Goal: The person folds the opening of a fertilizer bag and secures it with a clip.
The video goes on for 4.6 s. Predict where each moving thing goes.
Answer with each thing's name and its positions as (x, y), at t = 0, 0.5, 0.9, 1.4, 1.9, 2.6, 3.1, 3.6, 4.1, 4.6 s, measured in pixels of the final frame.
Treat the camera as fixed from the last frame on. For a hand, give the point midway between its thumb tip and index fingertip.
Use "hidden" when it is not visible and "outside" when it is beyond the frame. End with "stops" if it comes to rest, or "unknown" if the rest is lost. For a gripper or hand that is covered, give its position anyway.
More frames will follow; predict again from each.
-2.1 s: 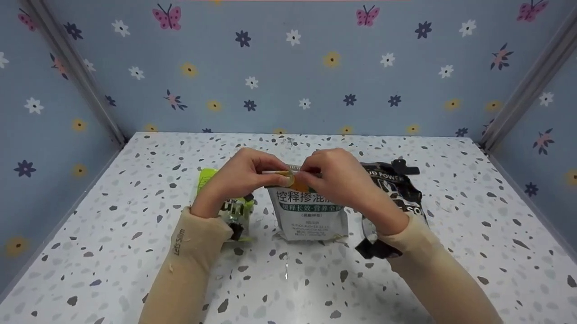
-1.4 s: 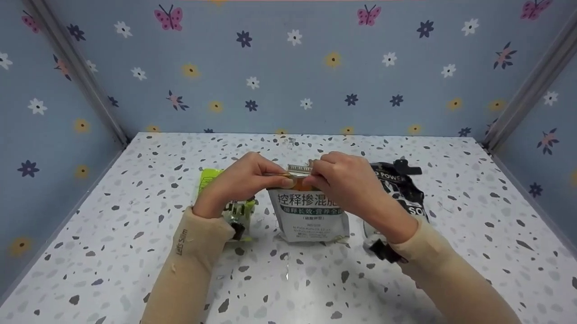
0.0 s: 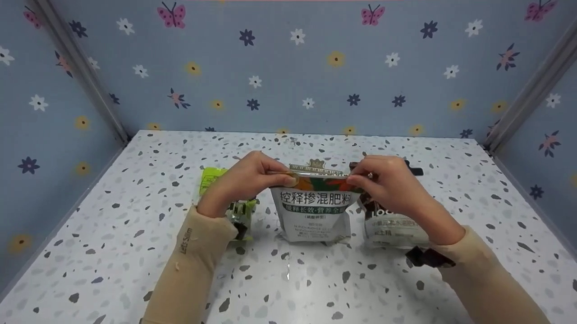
metal piano-pattern clip: (316, 169) (316, 169) (316, 169) (316, 169) (320, 165) (314, 167) (314, 168) (317, 166) (323, 158) (326, 154)
right hand: (342, 178) (344, 162) (332, 155) (319, 160) (306, 169) (310, 166) (308, 163) (308, 156) (318, 144) (322, 138)

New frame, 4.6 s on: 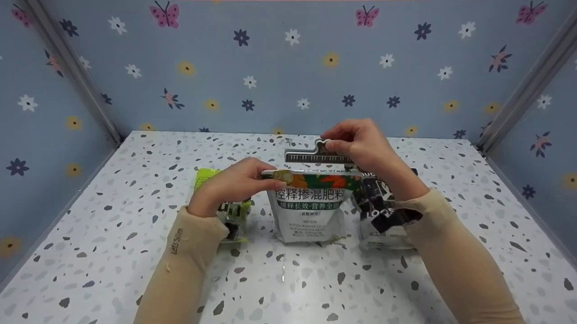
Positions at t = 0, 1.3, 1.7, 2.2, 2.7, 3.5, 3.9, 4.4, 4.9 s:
metal piano-pattern clip: (320, 156) (306, 174) (310, 172) (311, 170) (310, 165) (309, 158) (310, 156) (308, 156) (308, 163)
left hand: (279, 182) (283, 173) (284, 179) (283, 179) (281, 166) (282, 168) (282, 168) (275, 170) (275, 179)
right hand: (317, 139) (299, 159) (314, 151) (328, 178) (322, 186) stops

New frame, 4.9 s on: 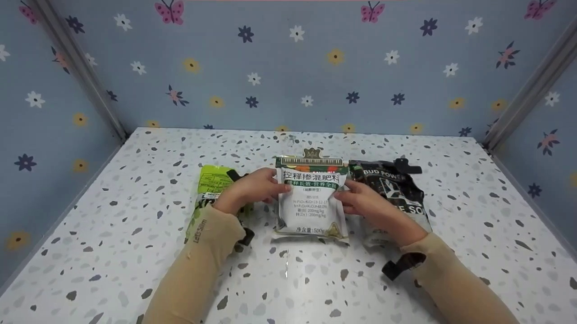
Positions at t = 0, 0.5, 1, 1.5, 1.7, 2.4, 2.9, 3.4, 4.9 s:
left hand: (278, 176) (280, 186) (279, 187) (276, 179) (278, 175) (336, 163) (358, 151) (355, 159) (354, 156)
right hand: (329, 182) (332, 186) (331, 188) (350, 168) (362, 160) (414, 152) (407, 162) (400, 176) (424, 174)

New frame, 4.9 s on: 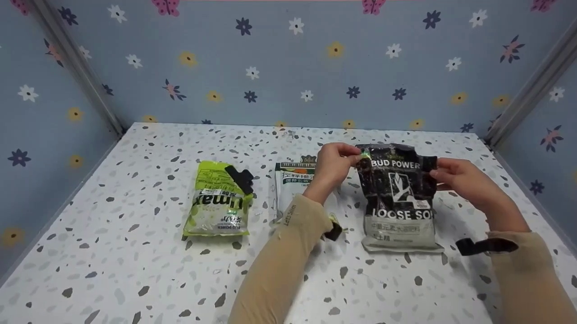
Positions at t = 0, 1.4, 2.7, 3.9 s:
black Bud Power bag: (398, 197) (400, 183) (401, 181) (401, 189)
left hand: (354, 151) (363, 136) (367, 133) (390, 146)
right hand: (425, 171) (437, 164) (434, 164) (418, 155)

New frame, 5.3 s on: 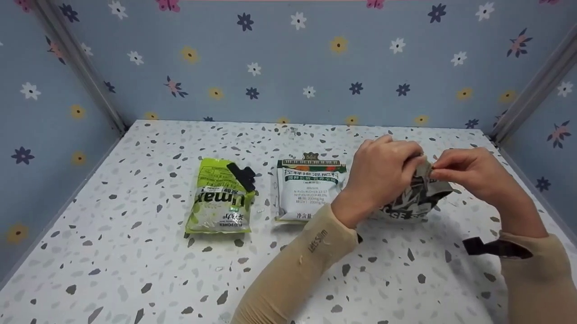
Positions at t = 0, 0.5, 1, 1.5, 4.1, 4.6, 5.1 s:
right hand: (425, 170) (431, 179) (432, 179) (439, 160) (414, 152) (418, 156) (418, 158)

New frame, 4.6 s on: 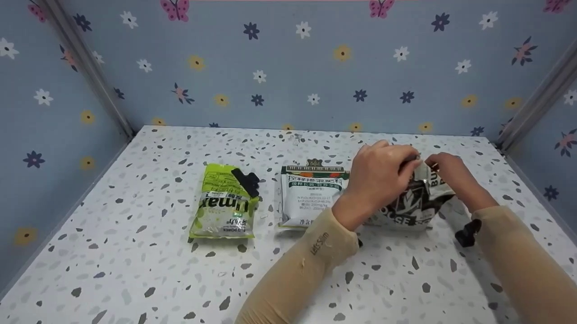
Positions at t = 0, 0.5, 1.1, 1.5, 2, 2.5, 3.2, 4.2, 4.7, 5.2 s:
black Bud Power bag: (414, 199) (414, 199) (413, 199) (413, 198) (413, 199) (413, 198) (413, 197) (411, 196) (404, 190) (402, 187)
black plastic clip: (434, 167) (438, 168) (435, 166) (441, 169) (447, 166) (445, 170) (435, 175) (430, 176) (431, 173) (430, 169)
left hand: (413, 155) (412, 155) (412, 155) (412, 156) (412, 156) (412, 156) (410, 149) (409, 151) (387, 142) (361, 156)
right hand: (422, 164) (422, 165) (427, 163) (441, 159) (449, 155) (447, 156) (434, 161) (428, 162) (429, 172) (427, 177)

